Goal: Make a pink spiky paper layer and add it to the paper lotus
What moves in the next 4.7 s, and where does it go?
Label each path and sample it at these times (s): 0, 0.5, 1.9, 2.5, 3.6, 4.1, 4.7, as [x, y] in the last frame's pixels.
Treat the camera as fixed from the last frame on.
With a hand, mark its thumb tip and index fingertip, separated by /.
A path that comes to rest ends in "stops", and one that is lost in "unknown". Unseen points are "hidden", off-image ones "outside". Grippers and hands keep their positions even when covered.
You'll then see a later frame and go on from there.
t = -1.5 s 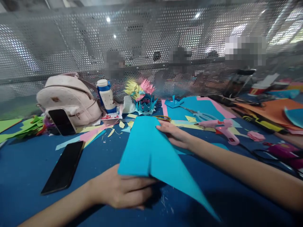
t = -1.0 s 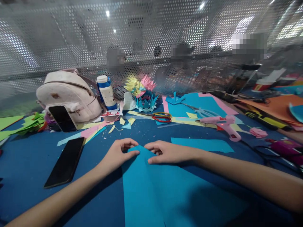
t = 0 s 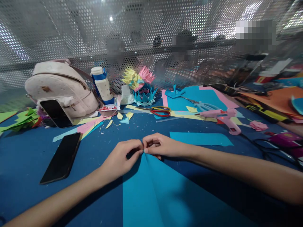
blue folded paper triangle: [182, 202] [179, 200] [176, 202] [175, 202] [174, 201] [171, 199] [172, 200]
blue rectangular paper strip: [139, 197] [137, 196] [136, 197] [136, 196] [135, 195] stops
left hand: [142, 150]/[141, 157] [142, 150]/[143, 156] [144, 150]/[143, 153] [143, 148]/[145, 152] [144, 147]/[144, 153] [141, 143]/[144, 148] [144, 147]/[144, 151]

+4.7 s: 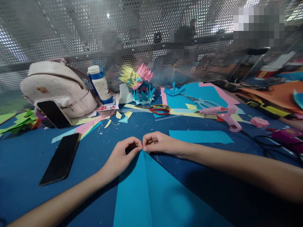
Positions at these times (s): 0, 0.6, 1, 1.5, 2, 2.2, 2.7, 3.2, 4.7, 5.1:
blue folded paper triangle: [170, 201] [170, 198] [169, 198] [167, 197] [166, 198] [168, 198] [168, 195] [172, 192] [167, 167] [166, 167]
blue rectangular paper strip: [133, 194] [133, 192] [132, 193] [131, 191] [130, 192] [132, 189] [129, 187] [130, 183] [130, 161] [130, 160]
left hand: [142, 146]/[142, 151] [145, 150]/[142, 149] [142, 152]/[141, 154] [143, 151]/[141, 153] [143, 153]/[137, 157] [143, 159]/[139, 159] [141, 154]/[132, 157] [140, 157]/[130, 160] [130, 141]/[127, 143] [131, 141]/[126, 143]
right hand: [142, 151]/[146, 150] [142, 149]/[145, 150] [142, 153]/[145, 154] [142, 152]/[145, 152] [142, 157]/[146, 155] [141, 153]/[146, 154] [142, 156]/[147, 154] [143, 158]/[150, 154] [144, 137]/[153, 136] [144, 135]/[155, 134]

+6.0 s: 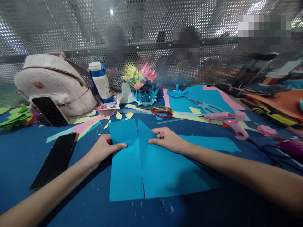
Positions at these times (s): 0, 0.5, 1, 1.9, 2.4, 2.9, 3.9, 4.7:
blue folded paper triangle: [163, 169] [160, 165] [160, 164] [155, 158] [153, 153] [155, 150] [152, 148] [153, 145]
blue rectangular paper strip: [126, 157] [125, 154] [124, 153] [121, 145] [121, 139] stops
left hand: [129, 144]/[128, 142] [127, 140]/[126, 139] [127, 144]/[126, 141] [126, 141]/[124, 140] [126, 143]/[125, 140] [126, 141]/[125, 137] [125, 140]/[121, 140] [125, 142]/[123, 141]
right hand: [146, 143]/[162, 137] [148, 143]/[151, 142] [146, 144]/[152, 143] [148, 144]/[159, 141] [150, 147]/[152, 142] [149, 144]/[150, 140] [149, 145]/[152, 140] [149, 139]/[146, 134]

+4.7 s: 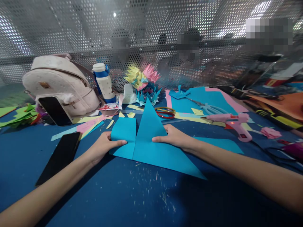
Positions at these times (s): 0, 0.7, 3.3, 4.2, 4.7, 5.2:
blue folded paper triangle: [155, 145] [156, 148] [159, 158] stops
blue rectangular paper strip: [124, 137] [122, 134] [124, 105] [121, 109] stops
left hand: [128, 141]/[125, 140] [127, 137]/[125, 137] [110, 106]/[110, 106] [97, 100]/[99, 100] [97, 110]/[96, 110] [97, 110]/[96, 111]
right hand: [151, 139]/[149, 134] [152, 142]/[151, 137] [151, 149]/[151, 143] [151, 148]/[150, 141] stops

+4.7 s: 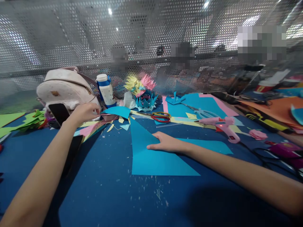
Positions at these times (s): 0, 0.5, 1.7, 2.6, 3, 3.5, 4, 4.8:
blue folded paper triangle: [152, 156] [153, 156] [153, 156] [151, 151] [156, 134] [154, 134] [155, 134] [147, 140]
left hand: [99, 114]/[98, 115] [99, 114]/[98, 115] [101, 117]/[97, 117] [111, 100]/[117, 97] [146, 121]/[148, 115] [138, 113]/[142, 105] [142, 128]/[131, 127] [131, 113]/[128, 115]
right hand: [146, 148]/[147, 141] [147, 147]/[146, 142] [147, 148]/[146, 141] [148, 142]/[146, 141] [154, 124]/[149, 121] [156, 123]/[151, 120] [157, 119]/[155, 124] [152, 130]/[153, 134]

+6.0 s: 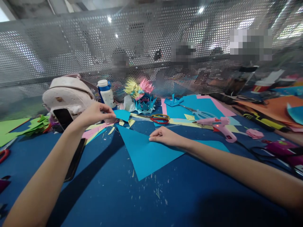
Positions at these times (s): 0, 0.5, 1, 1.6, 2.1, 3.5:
blue folded paper triangle: [146, 152] [149, 158] [145, 159] [134, 149] [137, 150] [157, 182]
left hand: [118, 116]/[115, 119] [130, 133]/[122, 138] [131, 127]/[127, 132] [120, 123]/[115, 128] [120, 123]/[116, 128] [139, 155]/[137, 142]
right hand: [148, 140]/[152, 144] [142, 138]/[142, 141] [140, 135]/[143, 137] [170, 151]/[175, 153] [181, 158]/[187, 161] [155, 149]/[152, 151]

